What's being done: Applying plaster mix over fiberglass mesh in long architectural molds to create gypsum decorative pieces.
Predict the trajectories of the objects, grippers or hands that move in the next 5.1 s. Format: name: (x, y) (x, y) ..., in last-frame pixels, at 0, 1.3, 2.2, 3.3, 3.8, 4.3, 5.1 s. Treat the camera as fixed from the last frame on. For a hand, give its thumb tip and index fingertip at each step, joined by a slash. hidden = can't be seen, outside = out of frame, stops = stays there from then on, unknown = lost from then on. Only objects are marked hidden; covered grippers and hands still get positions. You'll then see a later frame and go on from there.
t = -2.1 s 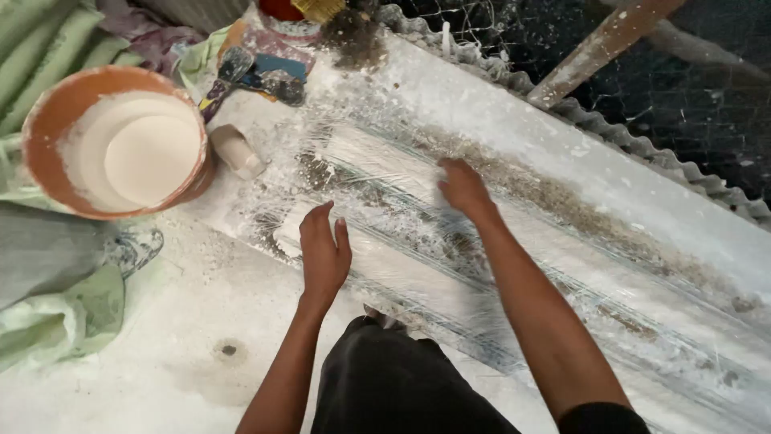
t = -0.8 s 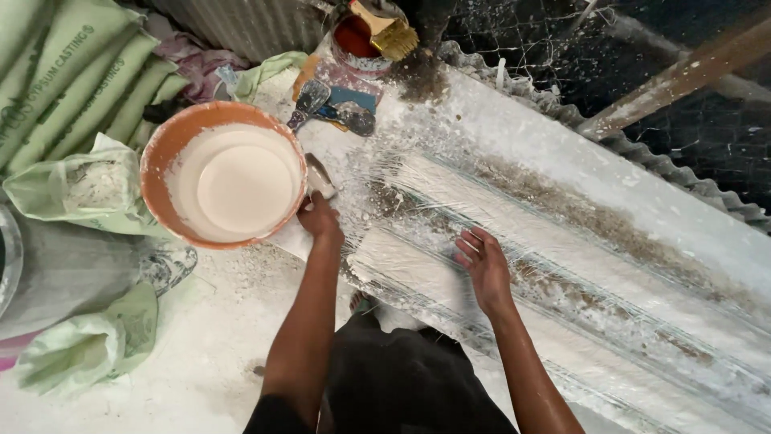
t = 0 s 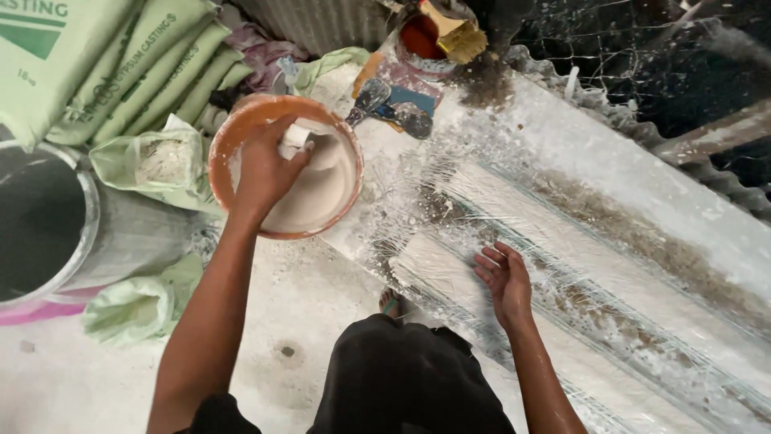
small white plastic scoop: (308, 146) (343, 134) (479, 168) (575, 218) (745, 324) outside outside
left hand: (315, 153)/(296, 121) (301, 141)/(296, 136) (447, 162)/(435, 153) (533, 212)/(541, 187) (670, 296)/(685, 273) outside outside
right hand: (514, 254)/(498, 243) (559, 279)/(542, 267) (648, 362)/(634, 346) (652, 379)/(645, 364) outside outside outside

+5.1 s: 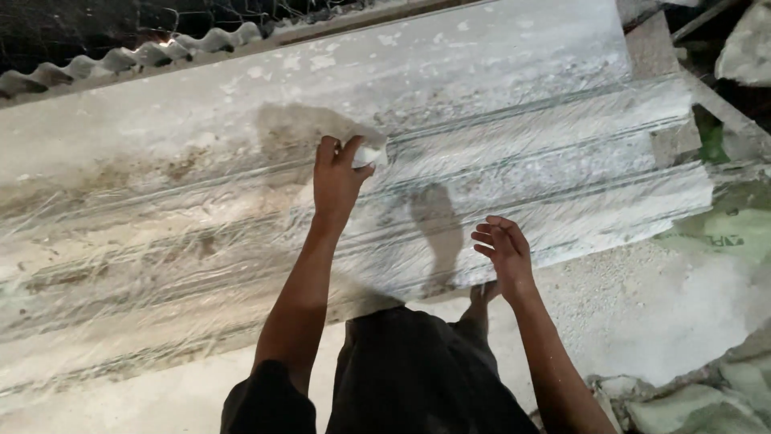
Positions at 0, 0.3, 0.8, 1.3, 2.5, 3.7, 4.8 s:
small white plastic scoop: (369, 153) (463, 106) (603, 82) (682, 73) (310, 215) outside hidden
left hand: (373, 165)/(363, 139) (468, 133)/(463, 101) (602, 113)/(612, 76) (690, 84)/(686, 55) (318, 227)/(285, 227) outside outside
right hand: (497, 228)/(488, 218) (600, 198)/(590, 192) (708, 166)/(695, 161) (726, 161)/(715, 155) (497, 180)/(487, 177) outside outside

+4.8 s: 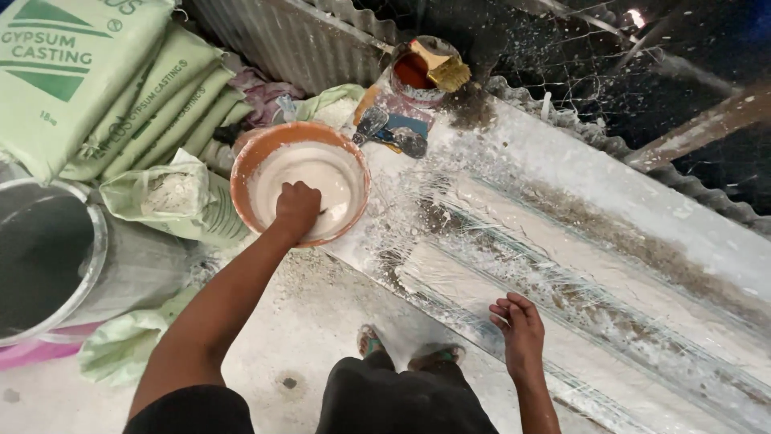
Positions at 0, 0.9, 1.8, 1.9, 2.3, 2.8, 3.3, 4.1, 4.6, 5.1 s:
small white plastic scoop: hidden (365, 178) (406, 247) (407, 248) (428, 256) (520, 301) (688, 390) outside outside outside
left hand: (309, 204)/(308, 201) (348, 181)/(344, 173) (396, 246)/(387, 233) (397, 248)/(388, 233) (420, 260)/(413, 237) (511, 309)/(510, 282) (678, 397)/(680, 371) outside outside outside
right hand: (516, 306)/(510, 296) (506, 306)/(500, 294) (583, 401)/(582, 387) (582, 402)/(581, 388) outside/(592, 423) outside outside outside outside outside

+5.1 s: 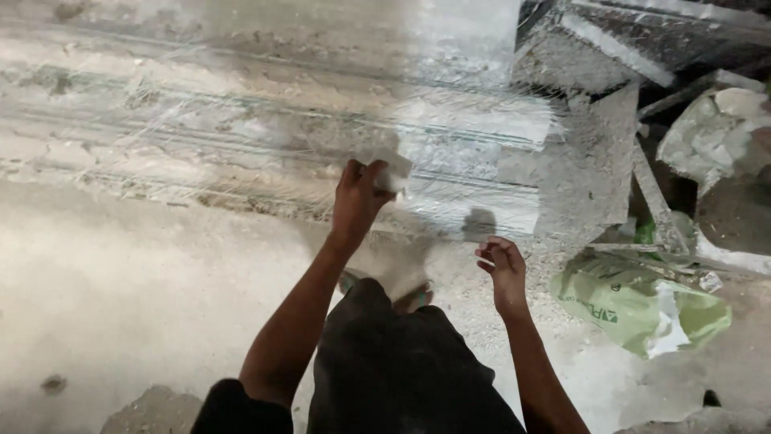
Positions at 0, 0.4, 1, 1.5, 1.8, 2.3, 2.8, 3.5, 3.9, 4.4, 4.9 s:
small white plastic scoop: (390, 172) (481, 193) (532, 206) (458, 196) (359, 183) (134, 172) outside outside outside outside outside
left hand: (394, 198)/(384, 167) (470, 218)/(476, 187) (527, 214)/(517, 188) (454, 210)/(440, 179) (369, 193)/(348, 165) (164, 183)/(139, 153) outside outside outside outside outside
right hand: (497, 247)/(489, 239) (524, 263)/(516, 255) (539, 270)/(532, 261) (507, 251)/(501, 245) (450, 234)/(444, 226) (286, 208)/(283, 202) (114, 164)/(116, 157) outside outside outside outside

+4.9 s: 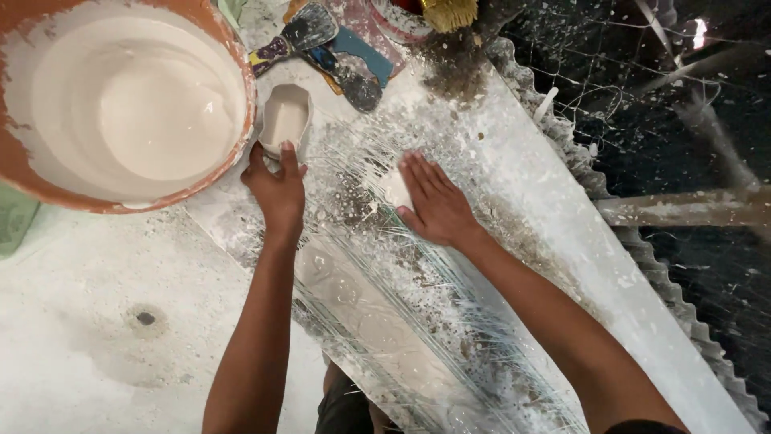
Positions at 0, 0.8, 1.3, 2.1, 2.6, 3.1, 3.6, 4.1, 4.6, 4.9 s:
small white plastic scoop: (286, 122) (302, 153) stops
left hand: (287, 140)/(261, 138) (380, 274)/(349, 246) outside/(489, 411) outside outside outside outside outside outside outside
right hand: (399, 208)/(401, 163) (455, 266)/(448, 222) (562, 398)/(556, 358) outside outside outside outside outside outside outside

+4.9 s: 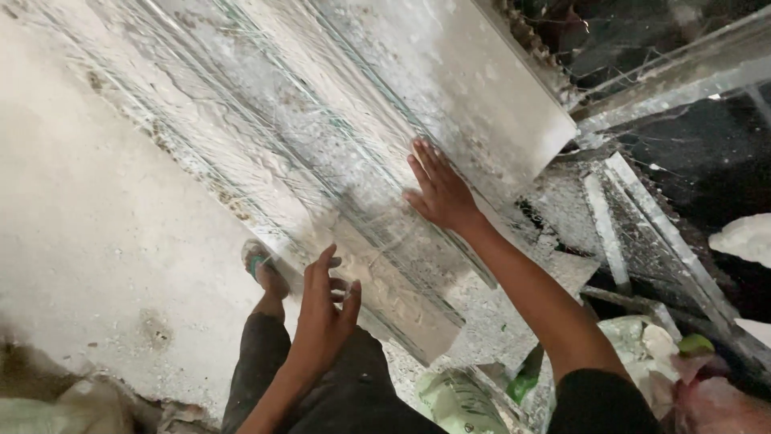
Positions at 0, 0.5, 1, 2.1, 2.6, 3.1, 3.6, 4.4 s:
left hand: (359, 289)/(336, 248) (197, 148)/(176, 108) outside outside outside outside outside outside
right hand: (405, 193)/(410, 156) (276, 50)/outside outside outside outside outside outside outside

